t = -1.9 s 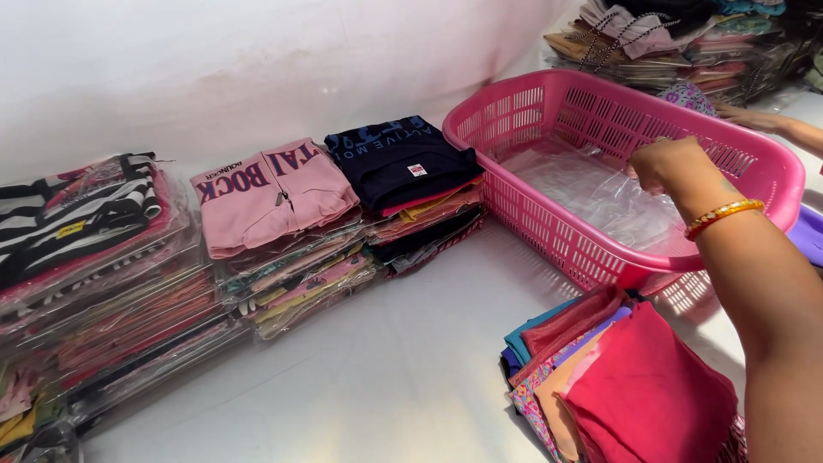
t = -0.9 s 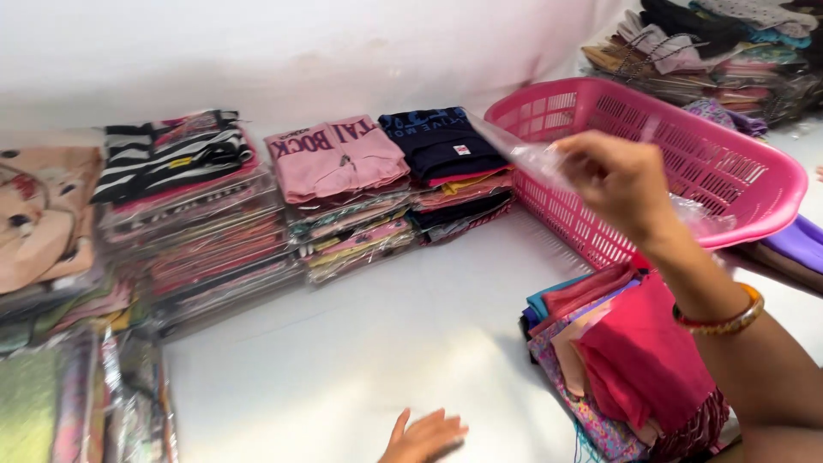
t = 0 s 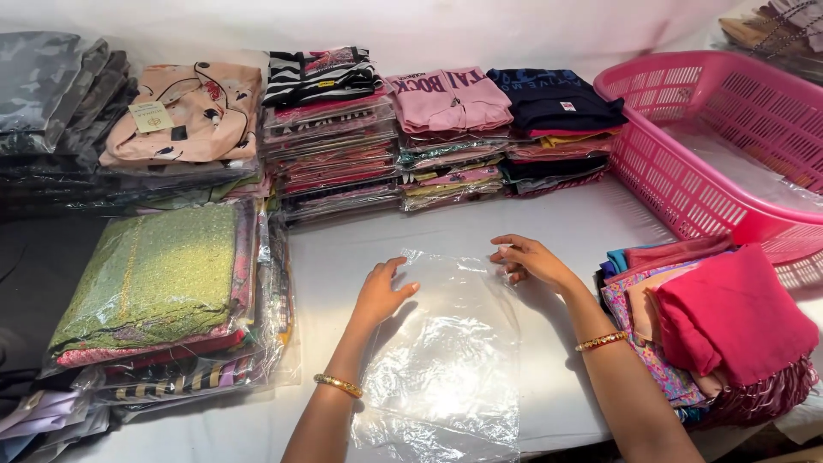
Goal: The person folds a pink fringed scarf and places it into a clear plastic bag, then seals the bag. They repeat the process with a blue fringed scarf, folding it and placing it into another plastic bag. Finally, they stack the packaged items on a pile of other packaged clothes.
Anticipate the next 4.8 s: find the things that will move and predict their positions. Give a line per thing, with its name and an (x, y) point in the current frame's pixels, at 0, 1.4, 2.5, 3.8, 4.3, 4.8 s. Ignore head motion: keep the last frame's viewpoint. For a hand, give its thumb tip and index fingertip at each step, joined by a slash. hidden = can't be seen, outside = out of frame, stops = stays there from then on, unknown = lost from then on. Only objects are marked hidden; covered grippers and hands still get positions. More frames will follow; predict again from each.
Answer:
clear plastic bag: (444, 354) (451, 323) (442, 316) (447, 287) stops
bundle of pink fringed scarves: (720, 324) (720, 324) (720, 324) (709, 310) (717, 310) (717, 300)
left hand: (415, 282)/(401, 256) (454, 236)/(455, 227) (446, 297)/(434, 263) (608, 294)/(595, 270) (660, 271)/(646, 270) (619, 246)/(609, 241)
right hand: (505, 248)/(494, 244) (501, 240)/(507, 221) (463, 281)/(463, 250) (662, 318)/(705, 278) (643, 321)/(693, 287) (687, 291)/(719, 264)

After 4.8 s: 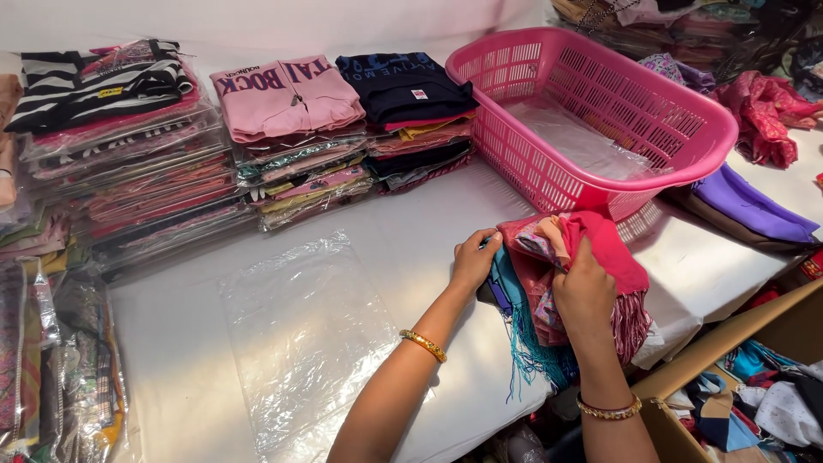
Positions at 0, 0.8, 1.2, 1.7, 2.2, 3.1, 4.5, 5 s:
bundle of pink fringed scarves: (585, 270) (583, 266) (584, 263) (578, 270) (562, 269) (547, 259) (530, 245) (527, 250)
stack of blue fringed scarves: (517, 309) (517, 309) (517, 301) (526, 310) (530, 303) (526, 301) (526, 255) (526, 255)
left hand: (499, 237)/(491, 231) (477, 252)/(468, 238) (508, 263)/(508, 267) (524, 264)/(490, 261) (548, 262)/(481, 257) (512, 258)/(479, 244) (461, 214)/(476, 231) (456, 237)/(453, 226)
right hand: (560, 273)/(582, 243) (530, 275)/(551, 242) (529, 279)/(552, 242) (595, 243)/(619, 220) (572, 255)/(583, 254) (558, 246)/(558, 232) (469, 276)/(502, 230) (505, 257)/(515, 227)

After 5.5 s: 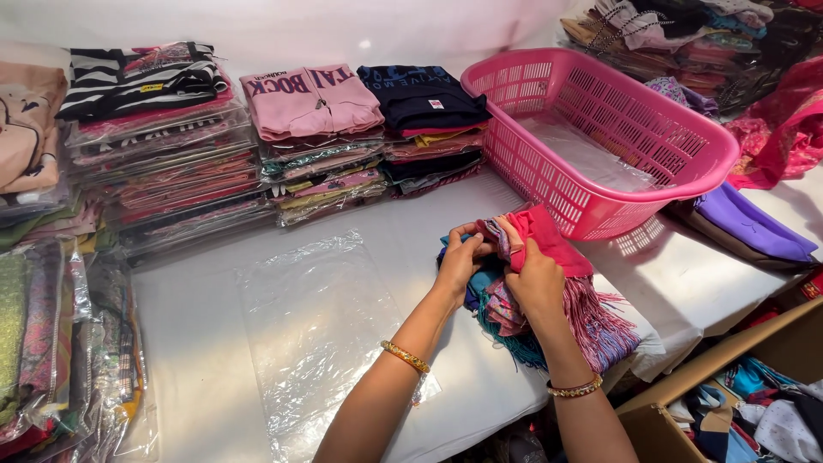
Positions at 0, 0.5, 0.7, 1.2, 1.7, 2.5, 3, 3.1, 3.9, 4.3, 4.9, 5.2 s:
clear plastic bag: (324, 334) (324, 334) (324, 334) (324, 334) (324, 334) (334, 316) (335, 315) (325, 315) (321, 321) (312, 324) (305, 319) (295, 316)
bundle of pink fringed scarves: (538, 264) (539, 267) (513, 279) (460, 286) (499, 298) (530, 298) (524, 307) (524, 310) (442, 344) (475, 332) (430, 339) (395, 349)
left hand: (479, 237)/(477, 229) (497, 248)/(512, 236) (464, 248)/(497, 240) (399, 251)/(448, 228) (454, 268)/(451, 233) (369, 340)/(372, 339) (374, 351)/(394, 332) (380, 355)/(395, 335) (389, 351)/(393, 306) (385, 358)/(393, 296) (365, 343)/(377, 287) (367, 333)/(374, 274)
right hand: (508, 269)/(526, 250) (536, 263)/(540, 229) (515, 275)/(516, 247) (465, 283)/(479, 234) (509, 288)/(508, 268) (540, 307)/(545, 275) (540, 308)/(533, 280) (536, 314)/(535, 283) (455, 332)/(444, 311) (469, 321)/(459, 304) (433, 327)/(429, 305) (408, 371)/(384, 341)

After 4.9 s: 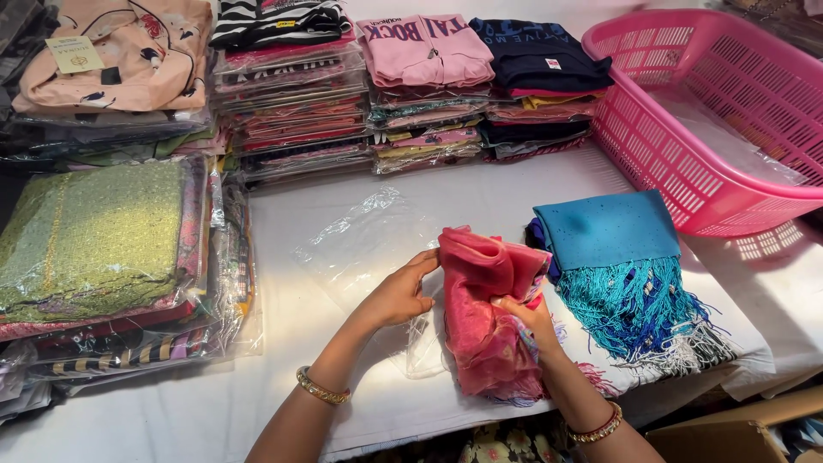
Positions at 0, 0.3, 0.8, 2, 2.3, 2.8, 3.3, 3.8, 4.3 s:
clear plastic bag: (379, 268) (373, 261) (368, 264) (368, 259) (348, 249) (318, 254) (321, 255) (310, 253) (322, 242)
bundle of pink fringed scarves: (492, 313) (459, 314) (444, 309) (401, 256) (368, 244) (352, 246) (354, 241) stops
left hand: (428, 303)/(447, 252) (433, 293)/(449, 237) (432, 328)/(467, 264) (480, 326)/(509, 298) (442, 315)/(456, 289) (444, 320)/(446, 295) (448, 323)/(449, 305) (449, 324)/(451, 309) (411, 297)/(422, 273)
right hand: (499, 301)/(497, 279) (468, 337)/(449, 303) (448, 325)/(446, 295) (384, 259)/(380, 240) (351, 246)/(348, 211) (363, 298)/(336, 262) (366, 269)/(327, 230) (361, 275)/(315, 248) (356, 290)/(337, 250)

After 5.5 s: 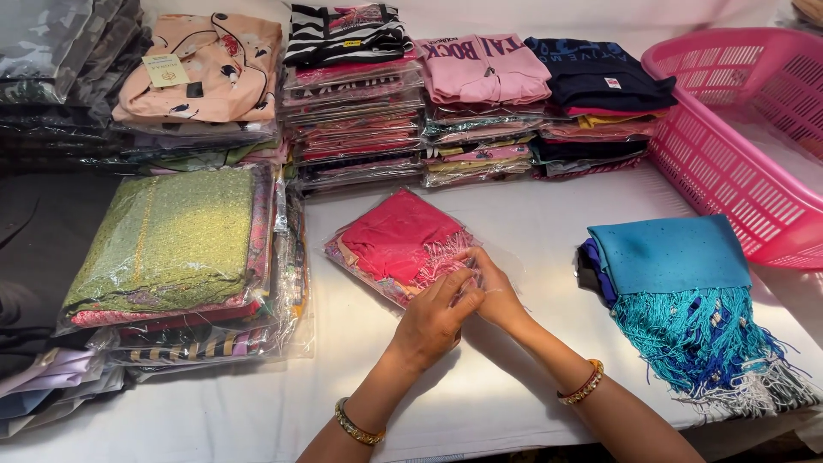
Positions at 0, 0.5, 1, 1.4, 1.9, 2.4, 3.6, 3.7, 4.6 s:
clear plastic bag: (418, 257) (413, 257) (413, 258) (412, 260) (413, 261) (409, 267) (437, 275) (431, 275) (416, 263)
bundle of pink fringed scarves: (405, 247) (401, 248) (404, 247) (403, 249) (403, 250) (401, 256) (422, 259) (417, 259) (398, 252)
left hand: (464, 309)/(483, 289) (460, 313)/(477, 296) (461, 307)/(475, 289) (466, 316)/(482, 300) (476, 345)/(498, 330) (480, 333)/(495, 320) (416, 282)/(395, 243) (415, 280)/(393, 240) (491, 335)/(485, 275)
right hand: (460, 285)/(458, 257) (433, 283)/(414, 253) (478, 297)/(472, 265) (458, 291)/(454, 266) (443, 329)/(424, 298) (382, 284)/(364, 254) (408, 310)/(395, 279) (413, 312)/(397, 275) (455, 301)/(438, 267)

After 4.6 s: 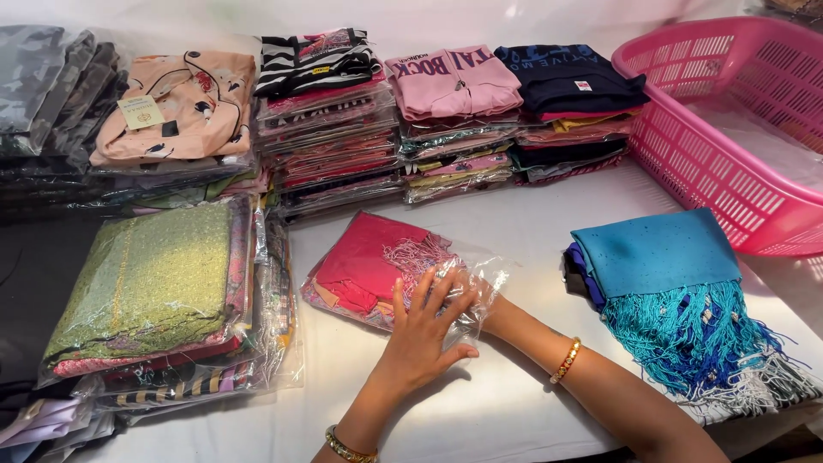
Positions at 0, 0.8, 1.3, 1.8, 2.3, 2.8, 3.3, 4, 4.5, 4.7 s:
clear plastic bag: (399, 280) (404, 279) (422, 282) (422, 299) (421, 311) (419, 297) (421, 302) (416, 285) (410, 281) (408, 276)
bundle of pink fringed scarves: (383, 270) (393, 273) (411, 274) (416, 286) (415, 295) (417, 290) (419, 292) (414, 281) (409, 279) (408, 274)
left hand: (479, 348)/(469, 287) (420, 339)/(444, 297) (416, 358)/(439, 343) (374, 377)/(396, 356) (404, 415)/(399, 382) (375, 353)/(379, 351) (389, 359)/(387, 349) (371, 315)/(370, 333) (417, 357)/(443, 320) (393, 338)/(420, 296)
right hand: (446, 313)/(426, 281) (510, 283)/(500, 274) (537, 319)/(513, 308) (514, 335)/(505, 310) (499, 340)/(499, 335) (495, 309)/(493, 318) (495, 330)/(491, 323) (473, 273)/(481, 297) (467, 279)/(477, 301) (470, 278)/(482, 272)

